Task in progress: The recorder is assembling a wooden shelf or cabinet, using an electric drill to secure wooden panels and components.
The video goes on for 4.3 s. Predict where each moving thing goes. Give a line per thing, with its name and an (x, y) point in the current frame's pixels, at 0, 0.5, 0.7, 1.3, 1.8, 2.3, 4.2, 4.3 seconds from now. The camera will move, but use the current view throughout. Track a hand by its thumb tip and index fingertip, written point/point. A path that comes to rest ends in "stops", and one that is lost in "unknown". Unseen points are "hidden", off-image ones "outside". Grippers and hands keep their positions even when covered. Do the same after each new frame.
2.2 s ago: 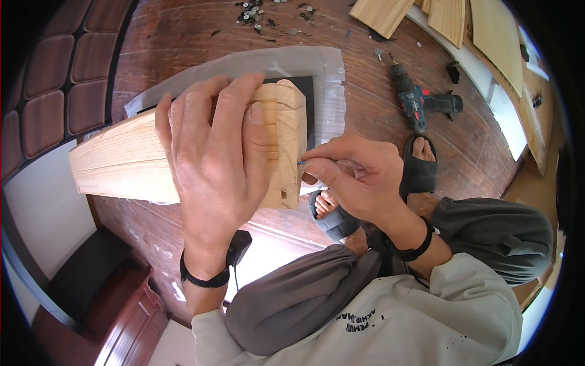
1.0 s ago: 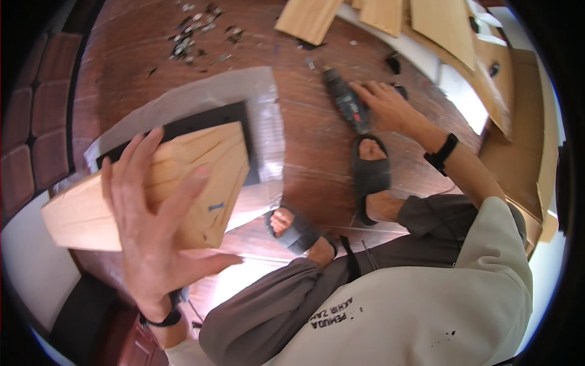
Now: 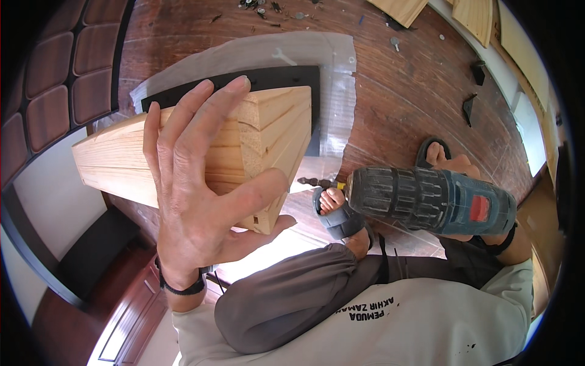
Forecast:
wooden drawer with dark front: (210, 142) (204, 148) (205, 146) (202, 146) (206, 148) (213, 149) (188, 117) (186, 117)
blue cordless drill: (434, 201) (427, 204) (431, 205) (438, 214) (430, 215) (423, 222) (378, 118) (378, 118)
long bluish screw: hidden hidden hidden (287, 193) (281, 197) (278, 201) hidden hidden
left hand: (272, 213)/(268, 181) (273, 215)/(268, 185) (272, 215)/(268, 183) (253, 218)/(229, 102) (262, 221)/(227, 101) (267, 229)/(225, 99) (255, 221)/(244, 135) (257, 224)/(247, 139)
right hand: (458, 226)/(445, 199) (432, 238)/(418, 200) (431, 233)/(421, 199) (419, 203)/(423, 195) (415, 222)/(418, 202) (404, 194)/(410, 200) (350, 30)/(350, 26) (329, 18)/(328, 16)

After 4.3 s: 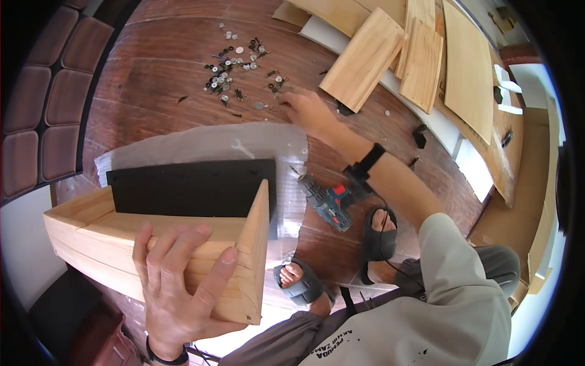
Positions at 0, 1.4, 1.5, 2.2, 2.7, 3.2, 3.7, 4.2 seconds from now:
wooden drawer with dark front: (172, 229) (169, 226) (173, 230) (193, 241) (198, 247) (208, 251) stops
blue cordless drill: (331, 201) (331, 201) (331, 201) (331, 201) (331, 201) (328, 202) (379, 261) (373, 275)
long bluish screw: hidden hidden (277, 142) (280, 160) (285, 162) (285, 162) (275, 226) (254, 272)
left hand: (241, 312)/(233, 258) (263, 320)/(239, 266) (258, 317)/(238, 261) (237, 314)/(233, 249) (238, 312)/(231, 246) (237, 314)/(226, 237) (244, 323)/(220, 238) (239, 317)/(220, 239)
right hand: (285, 107)/(284, 103) (259, 112)/(253, 101) (284, 143)/(279, 136) (283, 165)/(287, 164) (324, 184)/(315, 163) (348, 197)/(330, 180) (362, 261)/(357, 235) (363, 286)/(346, 255)

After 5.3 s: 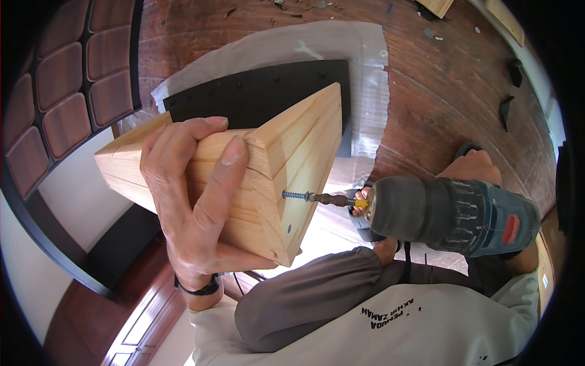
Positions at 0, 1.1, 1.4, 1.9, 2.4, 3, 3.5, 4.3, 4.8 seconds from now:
wooden drawer with dark front: (238, 151) (223, 171) (230, 162) (218, 166) (213, 154) (196, 171) (152, 213) (197, 209) (168, 214)
blue cordless drill: (455, 217) (424, 222) (433, 228) (439, 188) (414, 108) (433, 102) stops
long bluish screw: (296, 195) (274, 216) (277, 222) outside outside outside outside outside hidden
left hand: (296, 256)/(242, 143) (283, 258)/(221, 157) (288, 251)/(218, 144) (279, 264)/(206, 147) (224, 199)/(186, 143) (100, 190)/(121, 213) (112, 316)/(138, 331) (255, 296)/(251, 273) (177, 309)/(201, 285)
right hand: (385, 210)/(391, 193) (404, 214)/(409, 190) (423, 219)/(427, 184) (431, 192)/(432, 155) (442, 108)/(422, 88) (343, 116)/(354, 90) unknown

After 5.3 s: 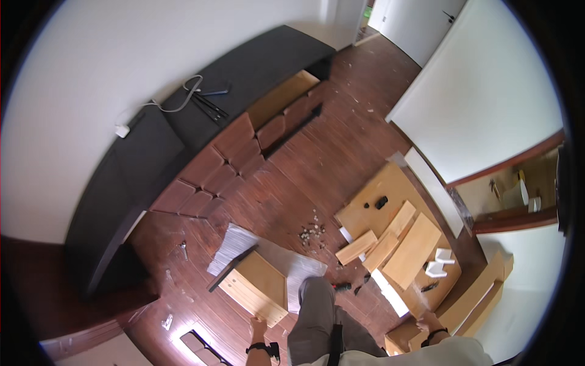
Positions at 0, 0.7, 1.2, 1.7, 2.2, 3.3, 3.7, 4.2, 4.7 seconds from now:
wooden drawer with dark front: (253, 284) (236, 288) stops
black drawer slide rail: (205, 109) (204, 132) (189, 150) (204, 171) (304, 282) (236, 300) (229, 303) hidden hidden
black drawer slide rail: (209, 105) (209, 105) (201, 119) (215, 136) (315, 276) (360, 307) (347, 309) (300, 265) (296, 261)
left hand: (265, 318)/(256, 319) (217, 128)/(208, 136) (201, 141)/(191, 147) (215, 160)/(218, 172) (313, 316)/(306, 316) (254, 314)/(257, 316) (246, 311)/(244, 317) outside outside
right hand: (411, 325)/(413, 324) (305, 205)/(302, 202) (348, 238)/(348, 240) (342, 238)/(340, 236) (309, 307)/(309, 306) (360, 308)/(357, 314) (349, 314)/(349, 315) (301, 267)/(300, 263) (302, 251)/(303, 247)

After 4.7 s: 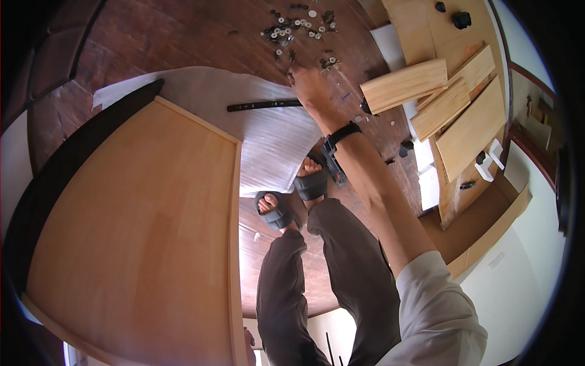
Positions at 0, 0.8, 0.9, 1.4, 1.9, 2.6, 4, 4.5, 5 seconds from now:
blue cordless drill: (338, 169) (338, 169) (338, 169) (338, 169) (338, 169) (376, 237) outside hidden outside
black drawer slide rail: hidden hidden hidden hidden hidden hidden (100, 364) (131, 318) (128, 319)
small dark screw: hidden (303, 80) (294, 77) (300, 80) (303, 222) (359, 344) outside (85, 338) (81, 297)
left hand: (245, 330)/(248, 328) (302, 304)/(302, 300) (298, 299)/(298, 294) (297, 256)/(301, 254) (289, 220)/(301, 217) (349, 349)/(356, 315) outside (144, 321)/(138, 320) (141, 324)/(138, 320)
right hand: (288, 79)/(291, 72) (301, 79)/(300, 78) (295, 78)/(294, 79) (293, 84)/(293, 84) (338, 203)/(334, 188) (378, 240)/(379, 209) outside outside outside

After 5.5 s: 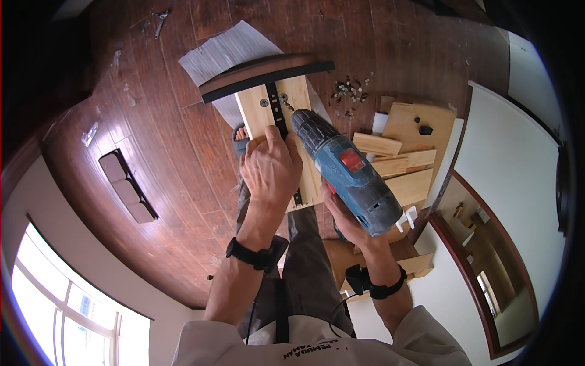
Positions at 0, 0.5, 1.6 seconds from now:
blue cordless drill: (349, 174) (344, 169) (334, 156)
right hand: (315, 201)/(325, 182) (319, 190)/(324, 179) (319, 184)/(330, 167)

